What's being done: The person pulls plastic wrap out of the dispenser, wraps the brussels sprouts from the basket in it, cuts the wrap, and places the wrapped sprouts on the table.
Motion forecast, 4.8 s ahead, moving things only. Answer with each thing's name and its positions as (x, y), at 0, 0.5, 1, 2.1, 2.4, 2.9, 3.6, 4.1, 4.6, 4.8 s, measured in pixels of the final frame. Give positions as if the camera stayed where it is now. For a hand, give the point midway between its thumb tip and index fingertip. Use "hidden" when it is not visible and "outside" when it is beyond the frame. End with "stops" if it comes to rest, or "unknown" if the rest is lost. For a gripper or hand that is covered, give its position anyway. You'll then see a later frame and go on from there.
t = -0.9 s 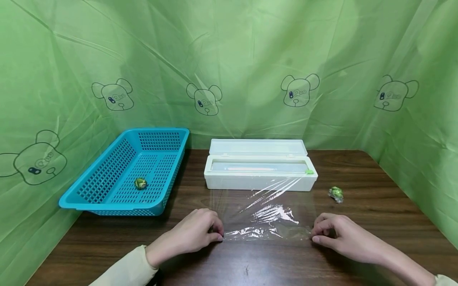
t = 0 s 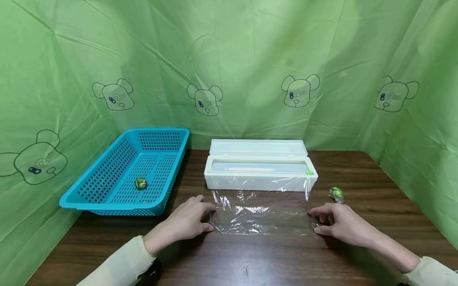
green brussels sprout: (141, 184) (141, 184) (141, 184) (141, 184) (141, 184) (141, 184) (141, 184) (140, 182) (153, 176) (156, 175)
left hand: (212, 221) (215, 216) (214, 208) (160, 146) (155, 146) (146, 146) (143, 176) (141, 182) (150, 176) (155, 176)

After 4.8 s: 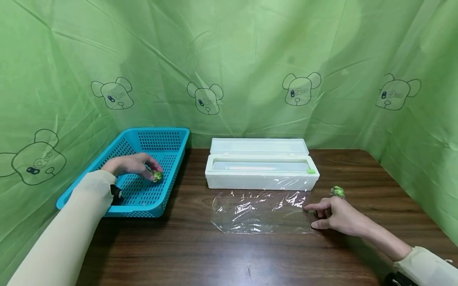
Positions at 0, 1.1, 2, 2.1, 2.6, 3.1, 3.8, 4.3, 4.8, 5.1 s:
green brussels sprout: (157, 176) (155, 167) (164, 159) (167, 160) (196, 184) (230, 206) (256, 216) (264, 221) stops
left hand: (155, 176) (152, 169) (160, 160) (164, 161) (196, 188) (231, 210) (257, 219) (265, 224) stops

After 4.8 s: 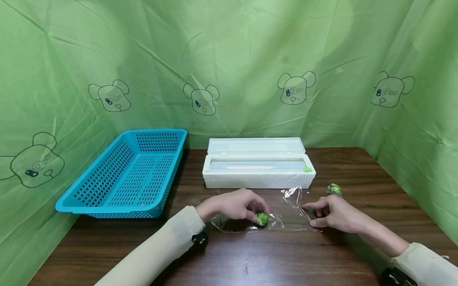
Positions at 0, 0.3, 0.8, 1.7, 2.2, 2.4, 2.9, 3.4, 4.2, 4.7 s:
green brussels sprout: (262, 219) (261, 221) (261, 221) (261, 221) (261, 221) (261, 221) (261, 224) (258, 215) (256, 211) (257, 215)
clear plastic wrap sheet: (270, 208) (270, 208) (270, 208) (262, 208) (261, 208) (261, 208) (262, 208) (259, 204) (259, 199) (258, 199)
left hand: (263, 220) (263, 221) (248, 220) (213, 232) (219, 235) (216, 235) (214, 230) (212, 228) (214, 211) (232, 211)
right hand: (306, 218) (308, 217) (311, 219) (312, 230) (314, 228) (314, 227) (313, 225) (311, 223) (306, 209) (303, 209)

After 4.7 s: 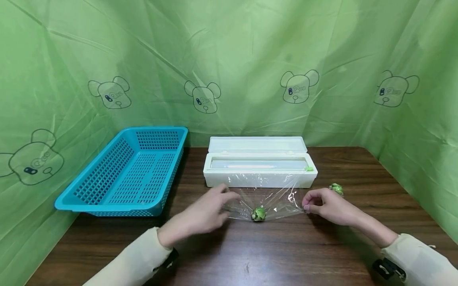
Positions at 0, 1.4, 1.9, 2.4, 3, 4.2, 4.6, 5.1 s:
green brussels sprout: (258, 214) (258, 208) (257, 205) (257, 202) (257, 197) stops
clear plastic wrap sheet: (261, 200) (260, 193) stops
left hand: (233, 211) (258, 208) (258, 201) (255, 207) (253, 202) stops
right hand: (305, 209) (261, 212) (258, 208) (257, 202) (257, 202) (263, 200) (263, 200) (260, 202)

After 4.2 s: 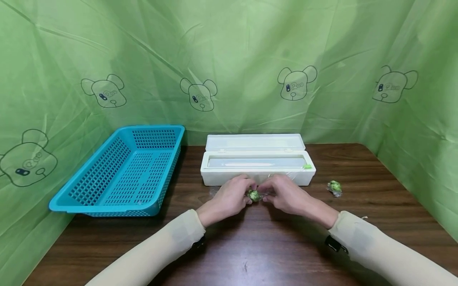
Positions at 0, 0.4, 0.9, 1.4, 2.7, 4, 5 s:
clear plastic wrap sheet: (256, 189) (257, 189) (255, 188) (255, 188) (255, 190) (285, 188) (285, 188)
left hand: (251, 199) (249, 200) (250, 201) (253, 198) (254, 197) (301, 172) (314, 165)
right hand: (261, 199) (261, 199) (258, 201) (256, 201) (264, 193) (313, 167) (306, 167)

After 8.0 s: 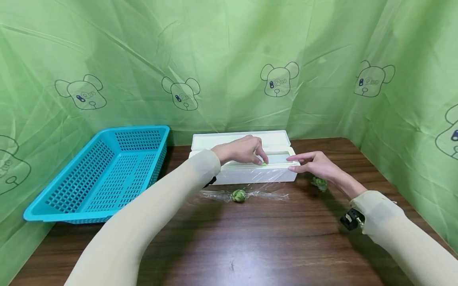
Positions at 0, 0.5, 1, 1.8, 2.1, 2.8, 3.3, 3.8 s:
small green slide cutter: (264, 164) (245, 165) (223, 166) (196, 168) (191, 168) (191, 168) hidden hidden
left hand: (264, 165) (244, 166) (222, 167) (194, 168) (190, 168) (197, 171) stops

